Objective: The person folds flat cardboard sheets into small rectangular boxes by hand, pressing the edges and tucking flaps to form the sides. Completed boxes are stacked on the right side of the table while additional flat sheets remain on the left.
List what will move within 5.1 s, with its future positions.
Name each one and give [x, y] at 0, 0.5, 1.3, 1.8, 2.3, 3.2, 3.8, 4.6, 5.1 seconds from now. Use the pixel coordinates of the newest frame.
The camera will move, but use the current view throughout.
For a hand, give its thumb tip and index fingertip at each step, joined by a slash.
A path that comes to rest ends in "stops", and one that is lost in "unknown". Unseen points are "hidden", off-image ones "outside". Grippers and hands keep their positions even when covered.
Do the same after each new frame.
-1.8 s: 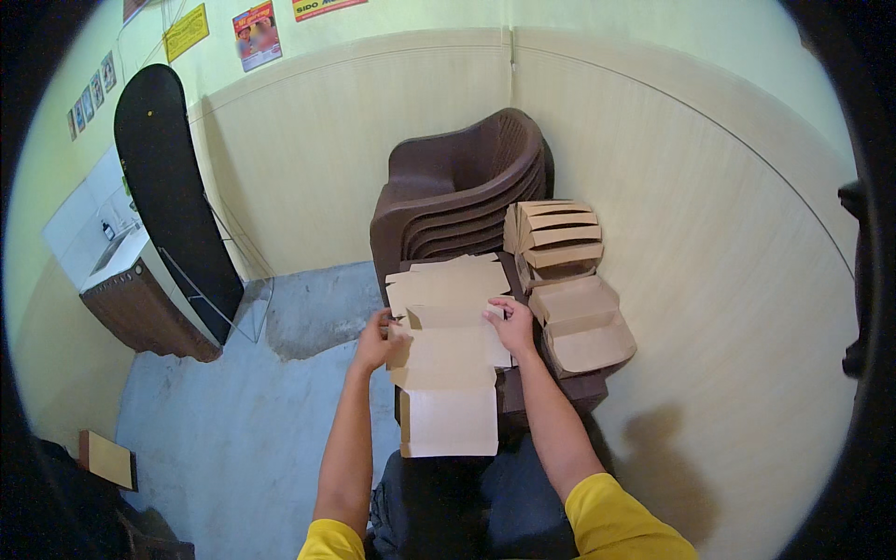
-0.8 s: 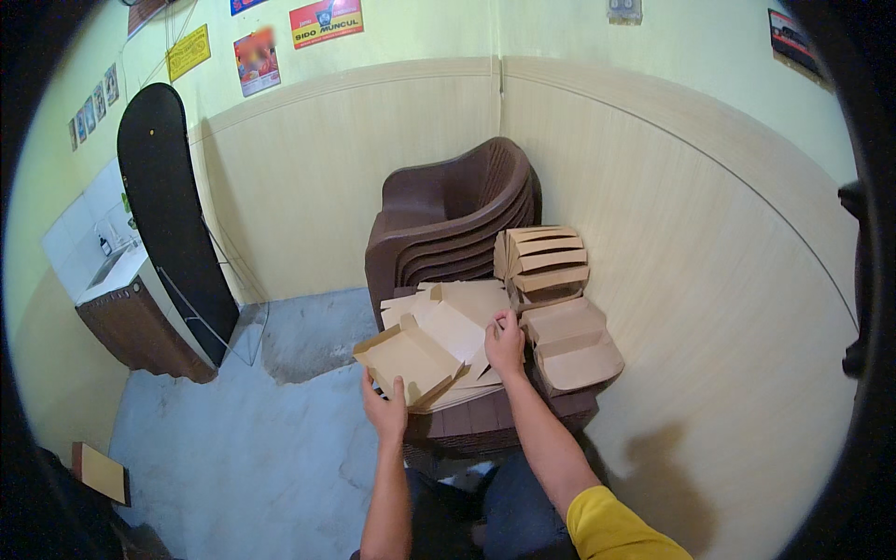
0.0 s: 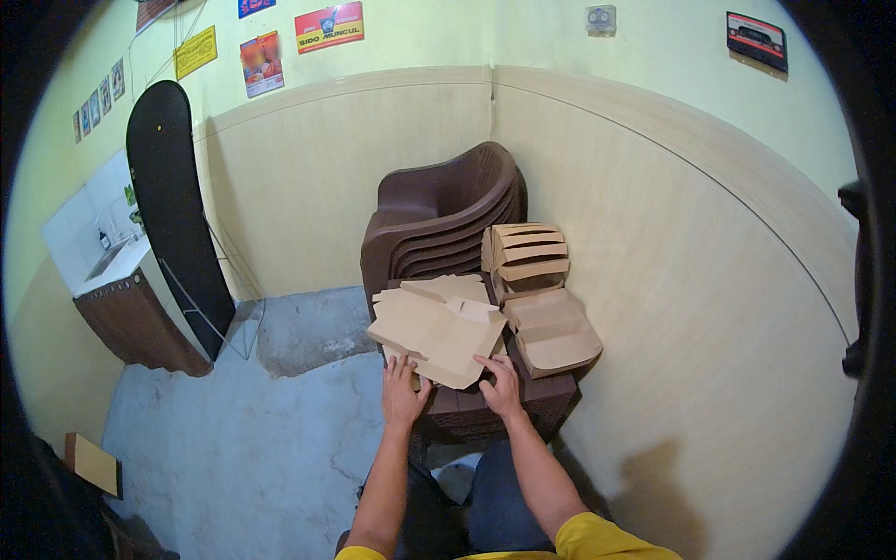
left hand: [427, 382]/[413, 363] [421, 374]/[395, 362] [423, 378]/[411, 360] [410, 371]/[392, 357] [388, 370]/[387, 368] [395, 369]/[392, 361] [407, 371]/[401, 367] stops
right hand: [481, 380]/[476, 356] [458, 384]/[460, 372] [492, 365]/[506, 349] [484, 357]/[489, 353] [488, 357]/[499, 346] [483, 354]/[489, 344] [489, 349]/[494, 347] [480, 349]/[488, 352] [477, 344]/[485, 353]

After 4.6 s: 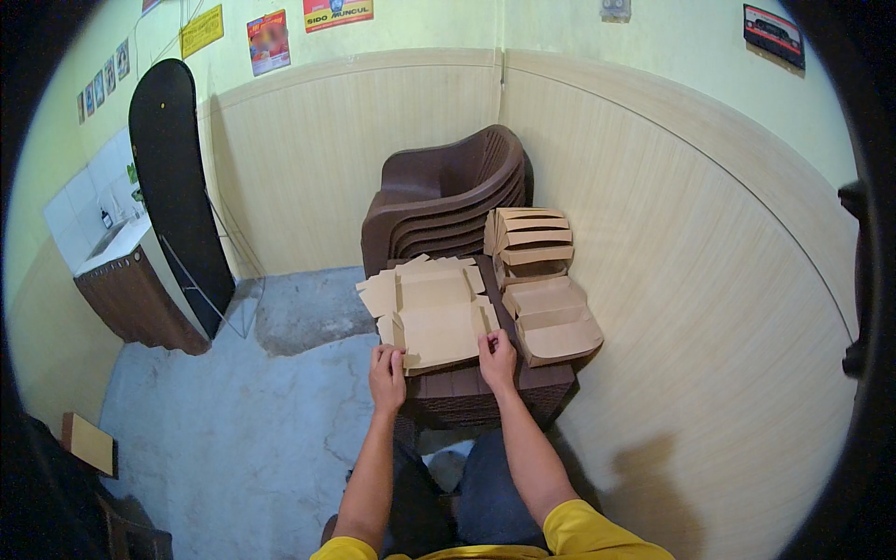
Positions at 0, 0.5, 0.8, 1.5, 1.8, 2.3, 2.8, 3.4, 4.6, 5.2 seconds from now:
left hand: [403, 352]/[399, 347] [406, 348]/[393, 343] [437, 354]/[424, 342] [467, 359]/[465, 350] [461, 353]/[461, 348] stops
right hand: [479, 334]/[487, 338] [476, 329]/[483, 338] [476, 339]/[479, 343] [471, 344]/[469, 348] [475, 349]/[478, 341] [472, 350]/[478, 342] [471, 350]/[479, 344] [469, 350]/[479, 346] [468, 350]/[469, 347] [463, 354]/[467, 349]

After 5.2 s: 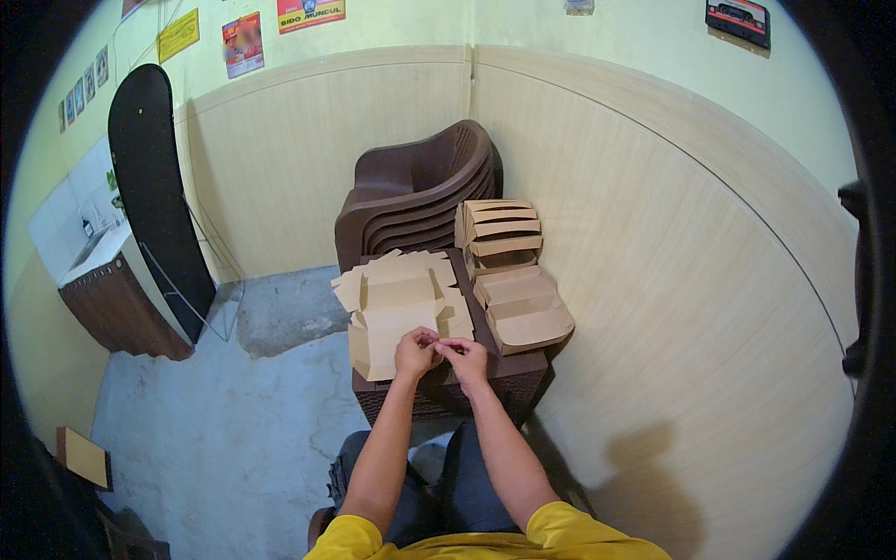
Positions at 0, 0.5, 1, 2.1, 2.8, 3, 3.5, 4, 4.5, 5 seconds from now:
brown cardboard folding box: [400, 315] [393, 328] [388, 336] [364, 357] [366, 354] [365, 354] [364, 354] [365, 353] [365, 358] [371, 358]
left hand: [438, 342]/[434, 339] [355, 341]/[348, 334] [372, 396]/[374, 378] [416, 339]/[423, 349] [419, 349]/[418, 339] [418, 349]/[420, 341] [417, 351]/[421, 344] [419, 353]/[422, 350] [421, 350]/[422, 343] [424, 358]/[426, 352]
right hand: [436, 346]/[440, 340] [447, 339]/[451, 332] [398, 399]/[392, 387] [431, 360]/[434, 354] [425, 349]/[434, 333] [425, 349]/[435, 336] [427, 350]/[436, 339] [426, 356]/[432, 343] [427, 353]/[431, 344] [435, 350]/[444, 344]

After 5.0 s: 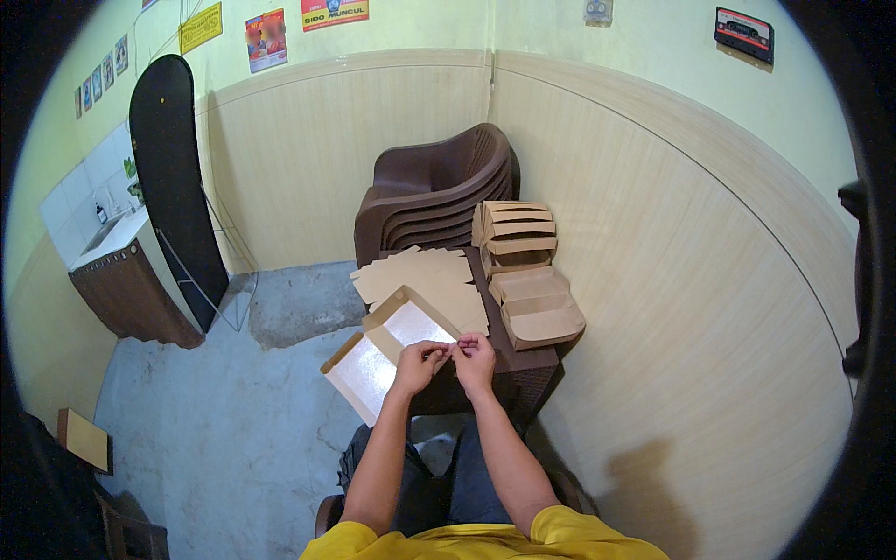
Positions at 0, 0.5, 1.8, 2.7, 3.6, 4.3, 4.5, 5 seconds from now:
brown cardboard folding box: [388, 349] [416, 374] [430, 315] [406, 329] [406, 335] [405, 339] [406, 341] [405, 350]
left hand: [439, 349]/[442, 344] [385, 350]/[383, 341] [439, 331]/[442, 327] [451, 340]/[447, 332] [452, 344]/[450, 343] stops
right hand: [450, 343]/[460, 337] [465, 343]/[478, 327] [444, 344]/[451, 326] [460, 337]/[462, 326] stops

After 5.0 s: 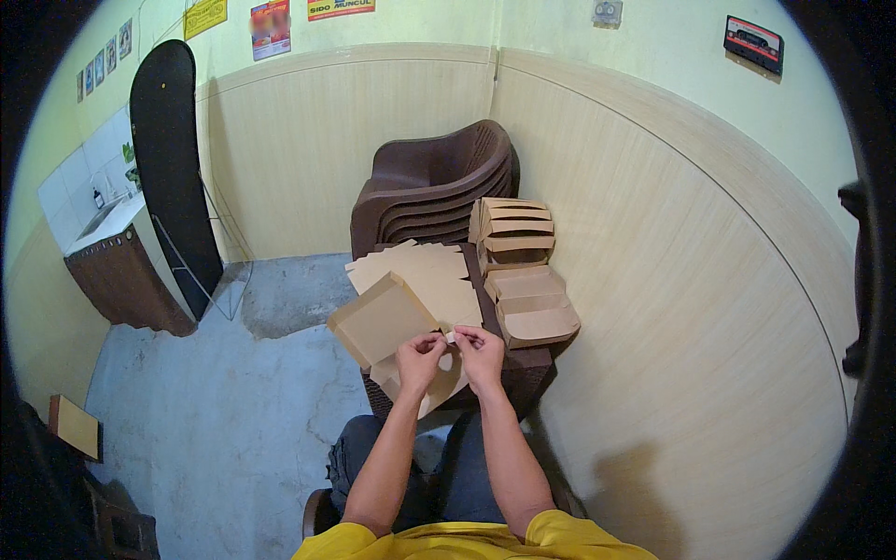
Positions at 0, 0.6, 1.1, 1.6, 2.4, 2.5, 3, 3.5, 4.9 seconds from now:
brown cardboard folding box: [398, 344] [399, 345] [407, 338] [436, 319] [458, 327] [457, 327] [460, 341] [455, 341] [452, 350]
left hand: [443, 338]/[442, 338] [440, 338]/[441, 335] [443, 351]/[436, 348] [395, 350]/[385, 323] [410, 343]/[406, 333] [408, 343]/[404, 334] [401, 340]/[396, 333] [403, 347]/[396, 338] [397, 358]/[389, 345]
right hand: [455, 335]/[455, 326] [447, 340]/[452, 331] [465, 334]/[465, 329] [476, 330]/[479, 322] [428, 333]/[428, 328] [427, 336]/[427, 330] [419, 349]/[421, 344] [409, 354]/[412, 349] [405, 361]/[403, 357]

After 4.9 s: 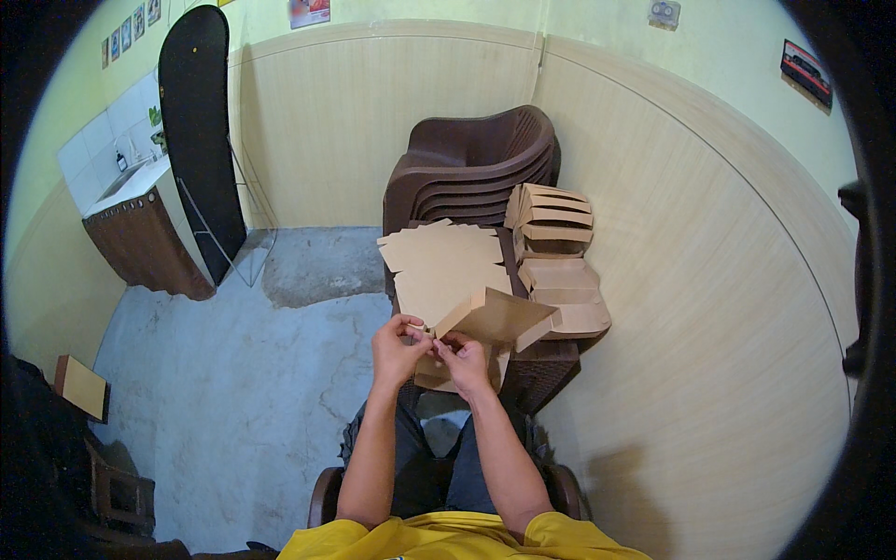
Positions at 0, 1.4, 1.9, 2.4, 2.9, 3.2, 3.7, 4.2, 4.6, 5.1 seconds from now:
brown cardboard folding box: [483, 336] [479, 327] [450, 322] [442, 359] [446, 379] [448, 373] [448, 369] [437, 370] [454, 373] [460, 378]
left hand: [427, 339]/[419, 325] [437, 336]/[429, 322] [412, 341]/[409, 348] [399, 341]/[389, 306] [403, 351]/[395, 322] [399, 345]/[392, 316] [452, 318]/[445, 319] [463, 329]/[459, 322] [469, 332]/[466, 324] [459, 329]/[462, 325]
right hand: [433, 343]/[431, 338] [438, 341]/[440, 342] [508, 304]/[522, 289] [498, 317]/[497, 305] [500, 323]/[493, 318] [494, 334]/[494, 310] [474, 330]/[477, 324] stops

